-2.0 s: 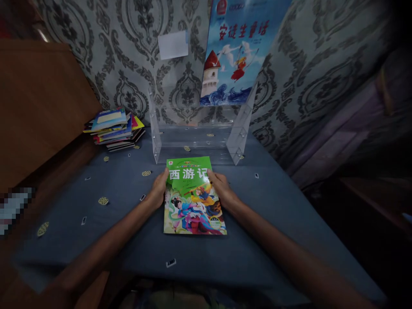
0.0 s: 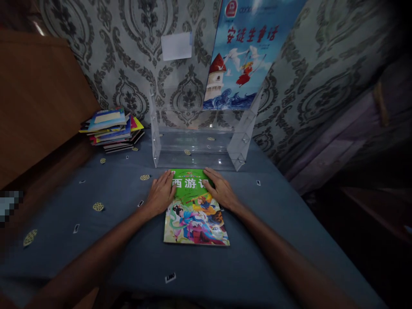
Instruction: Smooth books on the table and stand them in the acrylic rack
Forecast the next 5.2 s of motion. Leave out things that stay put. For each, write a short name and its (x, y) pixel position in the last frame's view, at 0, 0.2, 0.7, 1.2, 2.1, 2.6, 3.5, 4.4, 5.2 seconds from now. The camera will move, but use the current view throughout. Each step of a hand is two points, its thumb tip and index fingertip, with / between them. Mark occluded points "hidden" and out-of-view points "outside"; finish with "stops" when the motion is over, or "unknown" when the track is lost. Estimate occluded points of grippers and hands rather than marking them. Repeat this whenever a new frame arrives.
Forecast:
green Journey to the West book: (194, 204) (194, 205) (192, 201) (193, 201) (192, 193) (191, 198) (192, 204) (208, 185) (212, 186)
left hand: (173, 185)/(174, 173) (174, 184)/(176, 174) (173, 181)/(178, 172) (180, 181)/(180, 172) (211, 241)/(233, 245) (208, 223)/(216, 219) (178, 177)/(179, 179) unknown
right hand: (203, 181)/(200, 171) (203, 181)/(200, 171) (205, 180)/(201, 171) (209, 176)/(203, 169) (204, 182)/(201, 171) (206, 216)/(203, 195) (203, 203)/(205, 186) (226, 179)/(230, 155) (254, 168)/(229, 179)

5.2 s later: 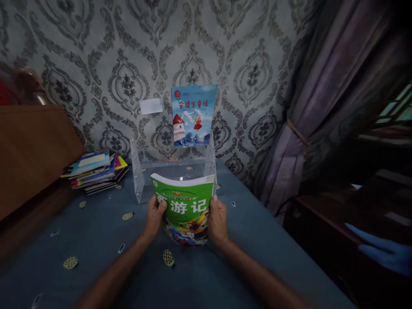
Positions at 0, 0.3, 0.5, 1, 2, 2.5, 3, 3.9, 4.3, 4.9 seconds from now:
green Journey to the West book: (185, 213) (185, 211) (187, 211) (188, 209) (197, 190) (194, 197) (196, 120) (194, 136) stops
left hand: (166, 198)/(168, 192) (166, 199)/(166, 193) (168, 198)/(167, 195) (170, 193)/(171, 193) (185, 189)/(181, 181) (182, 199)/(179, 194) (180, 129)/(175, 124) (180, 136)/(177, 137) (177, 130)/(172, 128) (177, 128)/(175, 128)
right hand: (211, 192)/(199, 205) (213, 188)/(197, 207) (216, 188)/(202, 207) (202, 215)/(197, 205) (213, 198)/(207, 186) (212, 208)/(204, 193) (206, 132)/(206, 119) (209, 132)/(209, 127) (211, 129)/(209, 120) (210, 128)/(204, 121)

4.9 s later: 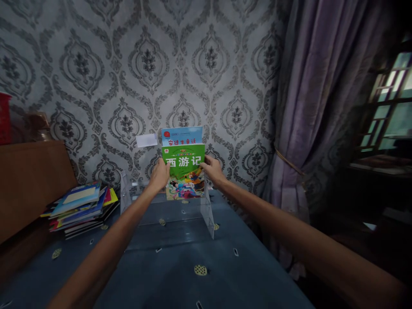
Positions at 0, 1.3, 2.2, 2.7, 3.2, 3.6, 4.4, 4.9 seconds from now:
small blue book with cream panel and barcode: (76, 198) (76, 198) (76, 198) (76, 198) (76, 198) (76, 199) (54, 240) outside
left hand: (168, 163)/(166, 163) (168, 164)/(167, 163) (168, 167)/(162, 158) (168, 171)/(161, 159) (137, 205)/(137, 193) (91, 204)/(84, 194) (58, 265)/(64, 253) outside
right hand: (200, 165)/(194, 157) (199, 161)/(195, 156) (199, 169)/(196, 160) (202, 176)/(197, 169) (200, 186)/(199, 179) (200, 245)/(198, 233) (178, 278)/(178, 267) (174, 293)/(172, 289)

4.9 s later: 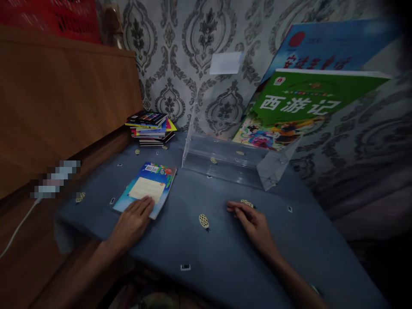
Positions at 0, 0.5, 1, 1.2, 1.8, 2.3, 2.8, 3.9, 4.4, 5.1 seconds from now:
small blue book with cream panel and barcode: (147, 189) (182, 207) (183, 201) (185, 196) stops
left hand: (146, 213)/(156, 203) (195, 249)/(208, 236) (193, 244)/(205, 237) (195, 236)/(206, 232) (181, 175)/(182, 170) (208, 179)/(210, 176) (207, 181)/(212, 178) (194, 223)/(200, 220) (193, 228)/(198, 223) (170, 191)/(173, 180)
right hand: (233, 207)/(227, 204) (221, 210)/(211, 204) (206, 210)/(198, 201) (206, 210)/(198, 201) (207, 211)/(201, 203) (207, 210)/(200, 202) (208, 209)/(201, 201) (210, 208)/(202, 201) (207, 219)/(198, 215) (177, 183)/(171, 177)

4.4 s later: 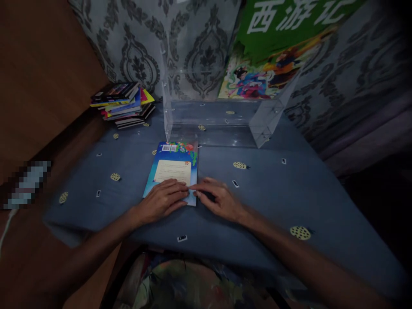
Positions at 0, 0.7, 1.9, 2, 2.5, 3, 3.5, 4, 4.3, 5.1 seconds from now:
small blue book with cream panel and barcode: (173, 172) (176, 174) (173, 175) (171, 180) (158, 180) (158, 180) (159, 180) (158, 176) stops
left hand: (184, 203)/(189, 197) (158, 171)/(159, 160) (167, 166)/(169, 157) (167, 168)/(169, 159) (192, 195)/(189, 171) (191, 185)/(190, 177) (191, 187)/(190, 177) (189, 192)/(190, 178) (188, 189)/(188, 178) (187, 186)/(189, 181)
right hand: (197, 192)/(187, 190) (163, 161)/(156, 157) (192, 152)/(191, 148) (194, 154)/(193, 154) (203, 171)/(195, 169) (205, 170)/(198, 167) (206, 178)/(196, 171) (201, 181)/(191, 180) (203, 179)/(192, 175) (200, 184)/(191, 180)

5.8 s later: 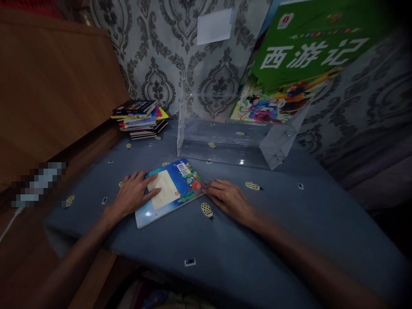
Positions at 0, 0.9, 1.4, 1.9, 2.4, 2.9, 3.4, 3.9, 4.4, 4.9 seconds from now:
small blue book with cream panel and barcode: (165, 189) (181, 187) stops
left hand: (157, 187)/(156, 176) (169, 191)/(165, 182) (178, 203)/(179, 194) (190, 225)/(193, 210) (189, 219)/(193, 211) (189, 220)/(192, 211) (190, 225)/(194, 211) (188, 221)/(195, 210) stops
right hand: (207, 193)/(202, 198) (209, 169)/(199, 165) (212, 200)/(196, 193) (215, 221)/(196, 218) (215, 220)/(197, 216) (213, 221)/(197, 218) (212, 224)/(195, 222) (212, 225)/(195, 222) (209, 205)/(197, 199) (203, 168)/(199, 161)

